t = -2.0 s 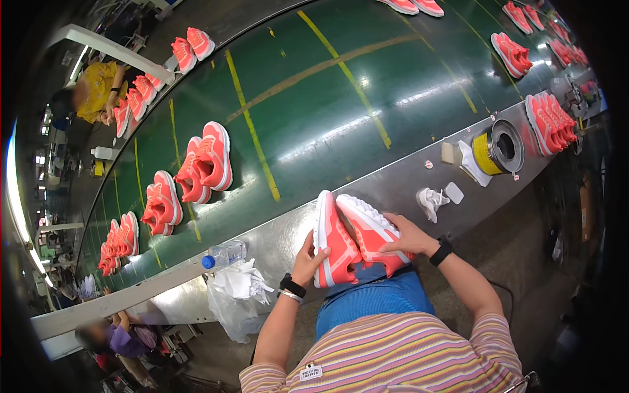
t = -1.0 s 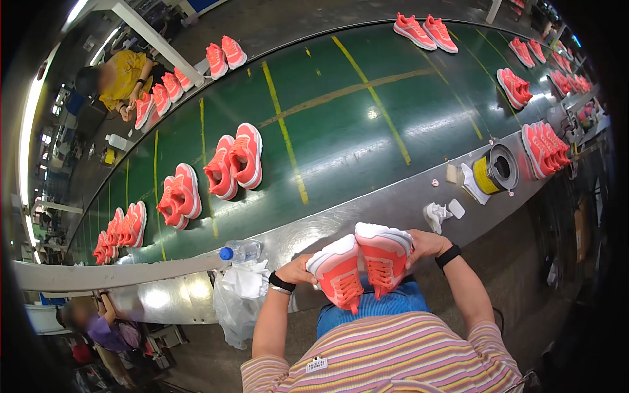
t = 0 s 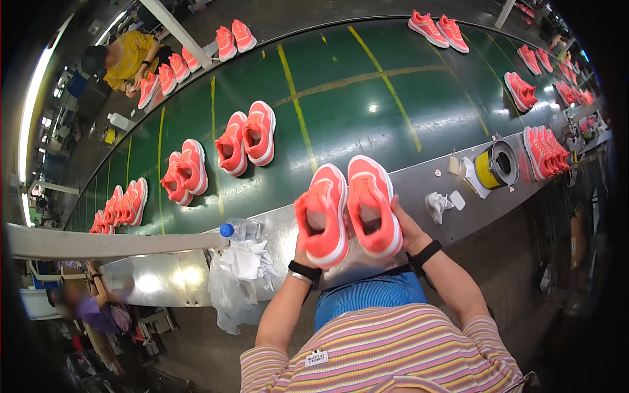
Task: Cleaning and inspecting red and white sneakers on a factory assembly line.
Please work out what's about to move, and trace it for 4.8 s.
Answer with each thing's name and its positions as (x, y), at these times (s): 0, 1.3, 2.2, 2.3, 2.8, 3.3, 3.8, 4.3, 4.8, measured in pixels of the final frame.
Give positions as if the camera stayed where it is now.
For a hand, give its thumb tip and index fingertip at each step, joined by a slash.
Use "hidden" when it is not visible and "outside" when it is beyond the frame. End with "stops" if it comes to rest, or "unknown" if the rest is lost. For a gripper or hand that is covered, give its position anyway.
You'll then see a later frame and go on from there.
red and white sneaker: (322, 216) (326, 237) stops
red and white sneaker: (372, 206) (384, 212) (366, 216) (366, 217) (363, 218) (365, 212) (371, 214) (378, 208) (380, 208)
crumpled white cloth: (437, 205) (437, 205) (489, 189) (501, 174) (489, 172) (446, 206) (397, 192) (396, 204) (401, 192)
left hand: (303, 212)/(332, 204) (292, 226)/(272, 213) (381, 210)/(362, 188) (382, 210)/(363, 189) (380, 210)/(360, 193) (378, 191)/(362, 184) (380, 201)/(370, 189) (382, 206)/(373, 192) (384, 208)/(377, 193)
right hand: (395, 195)/(363, 203) (397, 198)/(377, 198) (488, 185)/(490, 179) (502, 173)/(502, 170) (490, 171)/(490, 170) (445, 204)/(445, 197) (396, 192)/(396, 188) (396, 210)/(397, 204) (396, 192)/(397, 189)

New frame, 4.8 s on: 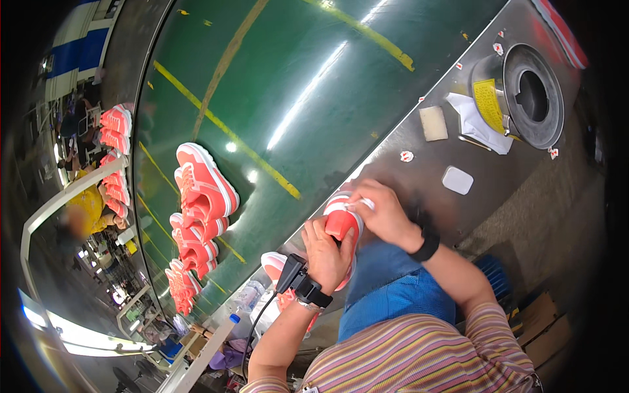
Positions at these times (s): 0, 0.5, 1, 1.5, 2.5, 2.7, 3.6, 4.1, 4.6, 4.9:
red and white sneaker: (341, 238) (338, 244) (338, 244) (336, 250) (334, 259) (334, 259) (331, 268) (330, 273) (319, 276) (322, 280)
crumpled white cloth: (361, 203) (335, 206) (368, 223) (371, 234) (364, 243) (364, 257) (354, 257) (357, 284) (344, 295) (323, 276)
left hand: (348, 231)/(330, 219) (345, 231)/(325, 218) (344, 233)/(323, 221) (341, 233)/(320, 223) (338, 236)/(319, 228) (338, 240)/(318, 230) (335, 249)/(318, 238) (335, 254)/(313, 242) (301, 249)/(300, 239) (306, 252)/(305, 243)
right hand: (354, 205)/(354, 200) (335, 206)/(334, 209) (359, 223)/(356, 217) (354, 223)/(357, 218) (353, 223)/(353, 218) (353, 236)/(353, 232) (350, 231)/(346, 231) (356, 260)/(354, 259) (332, 272)/(334, 269) (315, 251)/(319, 246)

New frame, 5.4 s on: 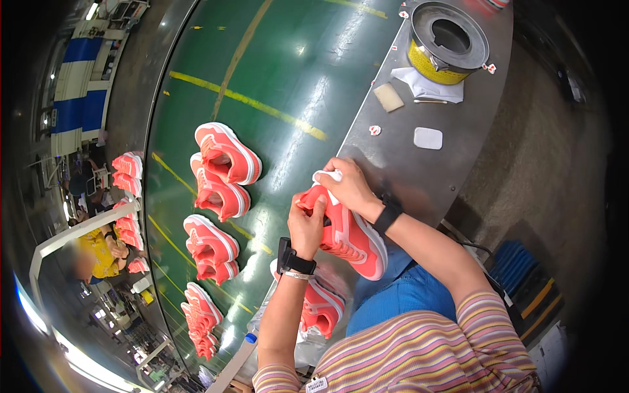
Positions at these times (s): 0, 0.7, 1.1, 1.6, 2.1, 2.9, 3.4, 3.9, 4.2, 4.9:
red and white sneaker: (346, 231) (349, 236) (346, 238) (344, 243) (324, 250) (321, 254) (322, 255) (320, 266) (315, 257) (312, 278)
crumpled white cloth: (328, 178) (337, 189) (345, 197) (335, 200) (342, 227) (336, 244) (372, 309) (384, 291) (390, 250) (325, 260)
left hand: (322, 196)/(315, 197) (330, 206)/(318, 200) (329, 208)/(317, 202) (326, 214)/(315, 207) (305, 225)/(302, 214) (294, 226)/(298, 220) (294, 226)/(296, 221) (307, 247)/(303, 230) (337, 269)/(332, 239) (352, 285)/(352, 275)
right hand: (318, 178)/(326, 176) (330, 190)/(336, 187) (335, 202)/(340, 196) (327, 201)/(333, 200) (343, 226)/(341, 222) (334, 244)/(331, 240) (370, 308)/(367, 305) (383, 287)/(383, 282) (389, 240)/(389, 233) (331, 261)/(326, 261)

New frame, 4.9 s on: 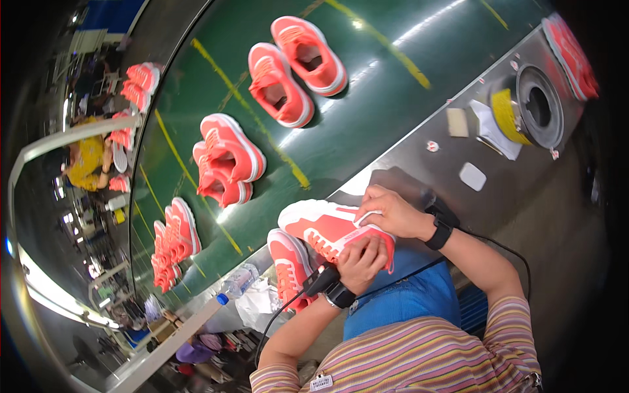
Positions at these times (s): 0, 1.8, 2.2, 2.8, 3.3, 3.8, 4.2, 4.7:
crumpled white cloth: (368, 216) (464, 153) stops
small white pad: (472, 177) (472, 177) (468, 195) (351, 228) (351, 236) (346, 234) (350, 247) (343, 245)
left hand: (376, 253)/(382, 243) (366, 279)/(376, 264) (367, 266)/(374, 246) (365, 277)/(369, 268) stops
right hand: (366, 220)/(361, 219) (472, 178)/(474, 168) (464, 203)/(467, 193) (342, 234)/(351, 229) (343, 244)/(351, 238) (344, 240)/(351, 233) (345, 249)/(351, 242) (340, 247)/(347, 242)

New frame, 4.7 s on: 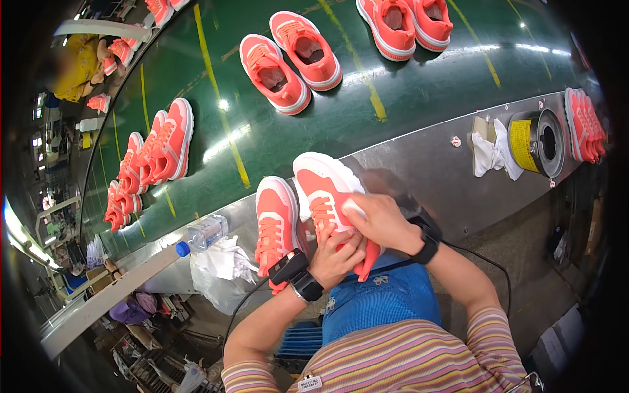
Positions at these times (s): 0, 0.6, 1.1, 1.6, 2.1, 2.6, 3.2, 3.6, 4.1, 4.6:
red and white sneaker: (334, 209) (334, 210) (337, 207) (344, 206) (347, 198) (342, 203) stops
small white pad: (353, 208) (359, 219) (350, 192) (439, 179) stops
left hand: (353, 254)/(367, 241) (350, 255)/(364, 243) (354, 254)/(370, 238) (352, 250)/(374, 231) (368, 246)/(380, 229) (358, 248)/(373, 231) stops
right hand: (348, 210)/(354, 207) (354, 221)/(357, 218) (350, 195)/(355, 192) (422, 181)/(429, 149) (369, 240)/(365, 196) (362, 198)/(358, 192) (387, 174)/(388, 173) (390, 195)/(389, 189) (353, 205)/(354, 200) (380, 207)/(379, 200)

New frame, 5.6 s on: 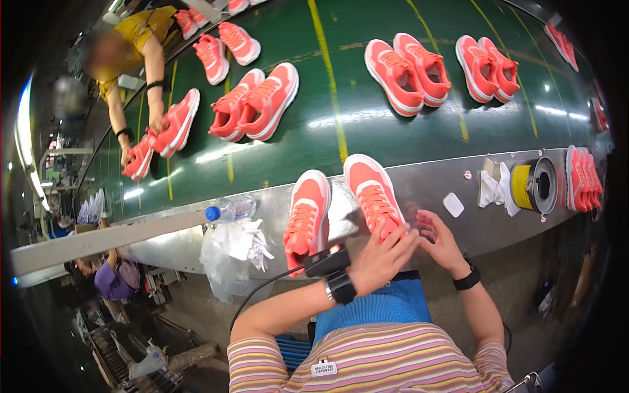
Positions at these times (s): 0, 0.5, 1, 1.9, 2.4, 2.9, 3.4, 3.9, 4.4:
red and white sneaker: (307, 219) (310, 220) (319, 218) (314, 215) (313, 221) (316, 225) (328, 213) (314, 222) (312, 225)
red and white sneaker: (375, 198) (377, 206) (379, 216) (381, 218) (385, 223) (379, 222) (382, 221) (390, 237) (382, 237)
left hand: (397, 262)/(416, 241) (304, 243)/(306, 224) (309, 238)/(315, 231) (309, 243)/(301, 205) (314, 255)/(291, 209) (314, 253)/(277, 213) (325, 238)/(309, 211) (310, 238)/(310, 221) (305, 249)/(309, 228)
right hand: (415, 238)/(419, 214) (388, 223)/(387, 203) (391, 239)/(382, 224) (393, 241)/(386, 223) (397, 244)/(390, 227) (379, 253)/(390, 221) (387, 248)/(389, 227) (402, 254)/(389, 247) (393, 256)/(385, 242)

